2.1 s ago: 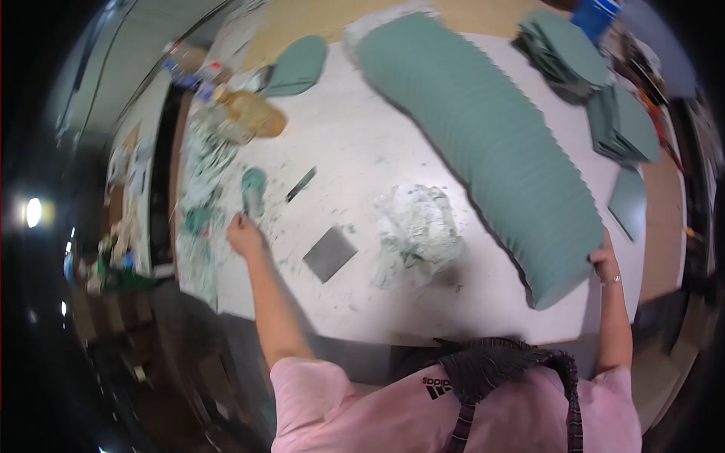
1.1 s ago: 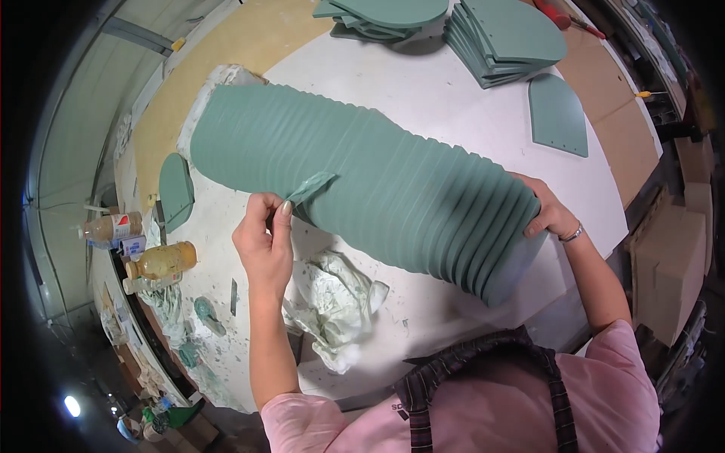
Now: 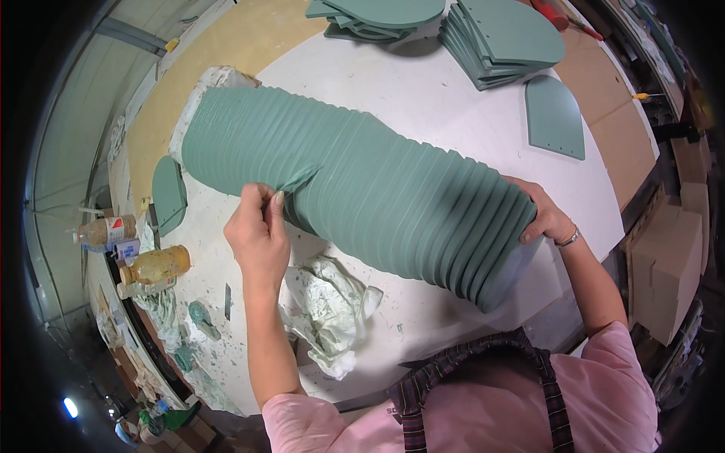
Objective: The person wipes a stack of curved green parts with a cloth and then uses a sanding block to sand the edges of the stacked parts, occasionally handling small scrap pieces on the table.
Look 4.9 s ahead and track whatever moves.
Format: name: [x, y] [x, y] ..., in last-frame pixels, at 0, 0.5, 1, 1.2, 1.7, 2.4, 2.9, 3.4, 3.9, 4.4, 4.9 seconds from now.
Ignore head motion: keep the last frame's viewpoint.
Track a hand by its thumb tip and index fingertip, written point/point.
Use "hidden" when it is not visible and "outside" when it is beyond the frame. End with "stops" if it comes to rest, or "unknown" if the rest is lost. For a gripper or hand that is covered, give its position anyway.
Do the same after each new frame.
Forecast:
long stack of green arched panels: [360, 187] [354, 181] [329, 170] [318, 171] [314, 167] [319, 166] [331, 162] [372, 185] [400, 197] [395, 192] [399, 199]
stained white cloth: [332, 311] [332, 311] [332, 311] [332, 311] [332, 311] [332, 311] [332, 311] [332, 311] [332, 311] [362, 272] [422, 279]
thin blade coated in green putty: [297, 181] [300, 179] [262, 249] [252, 264] [209, 339] [209, 332] stops
left hand: [277, 194]/[270, 202] [276, 194]/[272, 203] [250, 267]/[251, 274] [243, 279]/[244, 287] [212, 353]/[216, 356] [201, 263]/[196, 250] [225, 174]/[233, 156] [209, 166]/[222, 151] [240, 214]/[236, 199] [347, 304]/[344, 269] [404, 303]/[412, 271]
right hand: [526, 247]/[487, 184] [525, 244]/[487, 182] [524, 203]/[489, 155] [438, 136]/[417, 96] [297, 123]/[295, 93] [282, 112]/[282, 95] [264, 119]/[266, 105] [452, 179]/[439, 84] [514, 270]/[516, 201] [514, 249]/[502, 190] [511, 253]/[498, 186]

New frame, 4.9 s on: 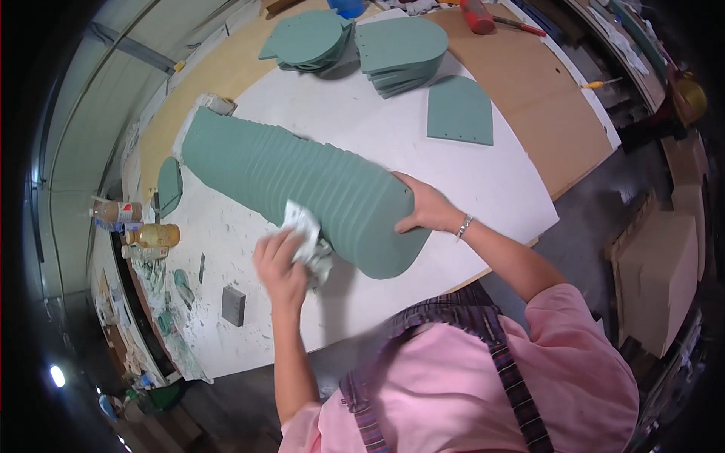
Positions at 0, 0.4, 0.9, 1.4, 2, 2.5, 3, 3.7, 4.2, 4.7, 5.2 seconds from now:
long stack of green arched panels: [306, 187] [299, 190] [299, 186] [292, 189] [291, 192] [292, 193] [283, 180] [298, 189] [285, 182] [281, 177] [278, 177]
stained white cloth: [306, 240] [314, 265] [254, 181] [247, 203] [257, 160] [264, 150] [234, 198] [254, 158] [240, 188] stops
left hand: [297, 261]/[302, 236] [293, 259]/[296, 241] [250, 197]/[251, 180] [246, 209]/[247, 198] [252, 161]/[251, 153] [262, 150]/[261, 139] [232, 204]/[226, 194] [260, 156]/[261, 144] [243, 194]/[240, 191] [244, 192]/[239, 188] [239, 190]/[234, 186]
right hand: [400, 232]/[392, 176] [397, 230]/[384, 171] [404, 230]/[392, 174] [403, 232]/[388, 175] [399, 235]/[383, 177] [400, 233]/[385, 176] [304, 152]/[300, 123] [289, 170]/[294, 140] [272, 140]/[272, 130] [279, 132]/[278, 127] [268, 154]/[280, 129]

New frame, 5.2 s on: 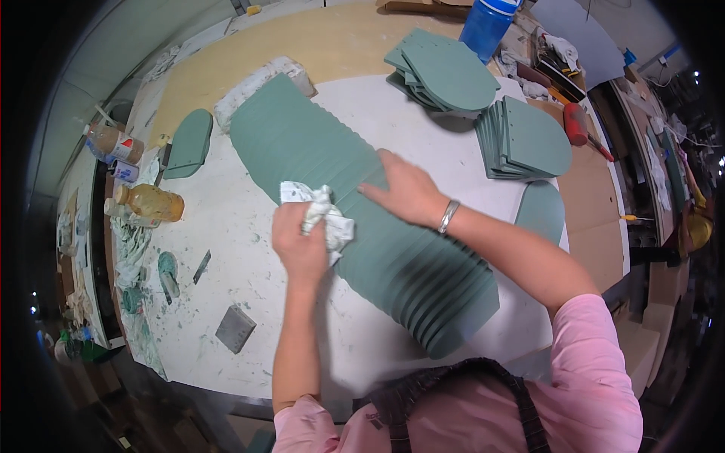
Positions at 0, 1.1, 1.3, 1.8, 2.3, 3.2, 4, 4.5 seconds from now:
long stack of green arched panels: [362, 215] [343, 219] [352, 206] [349, 209] [340, 210] [346, 213] [340, 209] [348, 200]
stained white cloth: [321, 217] [277, 259] [305, 300] stops
small pale grey sanding piece: [172, 285] [172, 285] [172, 285] [168, 285] [278, 161] [338, 109] [282, 98] [300, 83]
left hand: [315, 215]/[311, 207] [268, 259]/[266, 251] [284, 294]/[282, 273] [171, 288]/[166, 292] [268, 181]/[266, 157] [324, 123]/[328, 107] [273, 107]/[270, 93] [290, 88]/[300, 78]
right hand: [365, 186]/[384, 160] [352, 196]/[376, 174] [368, 186]/[390, 166] [367, 187]/[388, 164] [363, 189]/[384, 167] [356, 190]/[378, 172] [354, 192]/[377, 172] [363, 191]/[387, 172]

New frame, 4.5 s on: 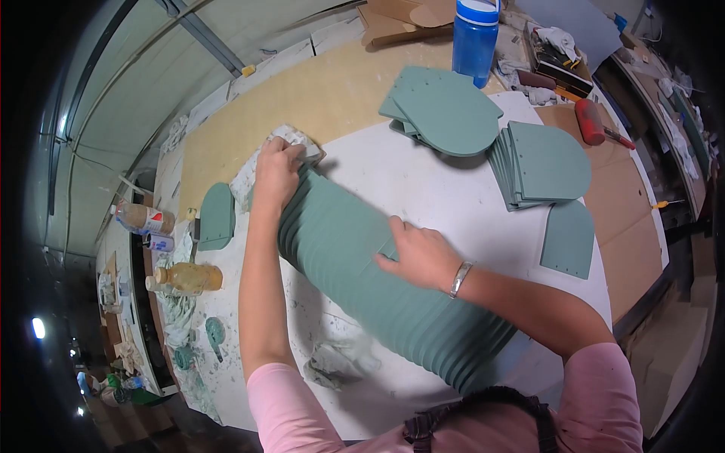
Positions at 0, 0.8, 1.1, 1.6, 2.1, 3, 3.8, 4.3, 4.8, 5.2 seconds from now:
long stack of green arched panels: [368, 266] [372, 260] [372, 260] [380, 261] [374, 262] [384, 256] [387, 272] [386, 287] [375, 309] [381, 299]
small pale grey sanding piece: [299, 154] [245, 248] [256, 257] [270, 280] [249, 265] hidden hidden hidden hidden hidden
left hand: [292, 160]/[299, 148] [250, 251]/[243, 247] [275, 254]/[266, 247] [290, 268]/[281, 262] [270, 251]/[260, 247] [218, 326]/[205, 326] [257, 209]/[276, 195] [252, 243]/[270, 231] [255, 280]/[259, 264] [264, 236]/[264, 240]
right hand: [381, 255]/[402, 232] [384, 254]/[402, 228] [382, 256]/[401, 229] [386, 248]/[407, 225] [381, 251]/[399, 224] [388, 246]/[406, 222] [497, 360]/[502, 301] [480, 363]/[476, 295] [492, 365]/[476, 303] [502, 370]/[485, 299]

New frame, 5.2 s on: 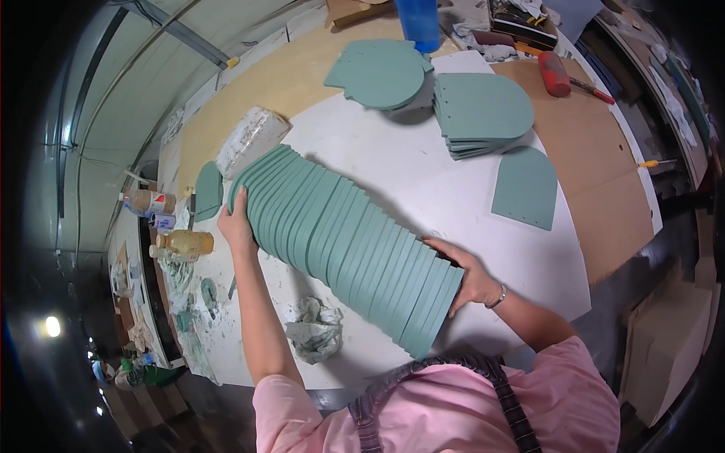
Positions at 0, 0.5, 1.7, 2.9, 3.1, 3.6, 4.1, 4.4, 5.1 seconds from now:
long stack of green arched panels: [340, 243] [331, 262] [319, 233] [338, 227] [335, 221] [336, 216] [336, 198] [330, 194] [338, 202]
left hand: [241, 190]/[244, 195] [229, 217]/[235, 220] [237, 153]/[221, 157] [314, 163]/[291, 182] [313, 159]/[292, 172] [262, 237]/[257, 232] [232, 200]/[245, 194] [232, 191]/[254, 171] [264, 180]/[264, 177]
right hand: [448, 318]/[428, 242] [440, 332]/[414, 257] [404, 305]/[397, 245] [407, 300]/[398, 279] [419, 272]/[389, 272] [440, 295]/[454, 309] [315, 144]/[320, 139] [297, 149]/[301, 157] [303, 148]/[312, 151]

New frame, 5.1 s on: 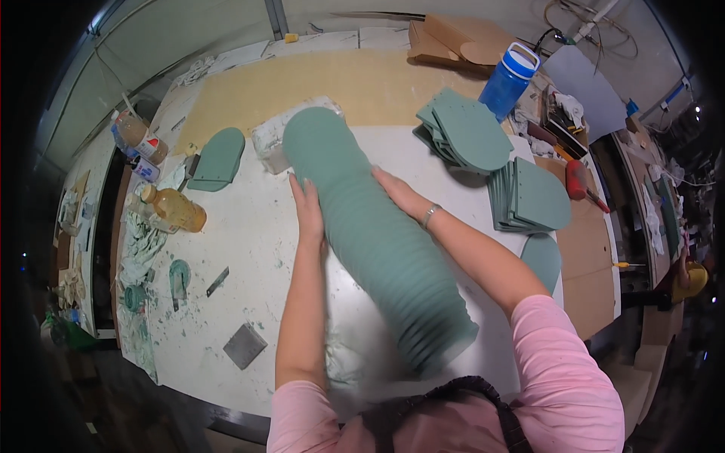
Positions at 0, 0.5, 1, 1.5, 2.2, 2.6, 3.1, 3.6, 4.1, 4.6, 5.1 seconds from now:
long stack of green arched panels: [372, 232] [380, 246] [390, 262] [400, 265] [374, 223] [374, 217] [376, 224] [376, 224] [379, 241] [397, 244] [392, 240]
left hand: [309, 180]/[298, 175] [318, 194]/[301, 195] [389, 334]/[374, 313] [367, 307]/[342, 290] [307, 183]/[295, 177] [330, 176]/[295, 166] [366, 235]/[327, 215] [359, 213]/[315, 200] [360, 277]/[332, 255] [367, 257]/[337, 243] [360, 243]/[324, 235]
right hand: [373, 167]/[366, 171] [368, 174]/[362, 177] [456, 282]/[441, 262] [460, 244]/[440, 236] [359, 120]/[349, 132] [347, 124]/[339, 145] [379, 160]/[370, 178] [372, 146]/[361, 167] [415, 187]/[396, 200] [419, 183]/[394, 191] [398, 169]/[380, 189]

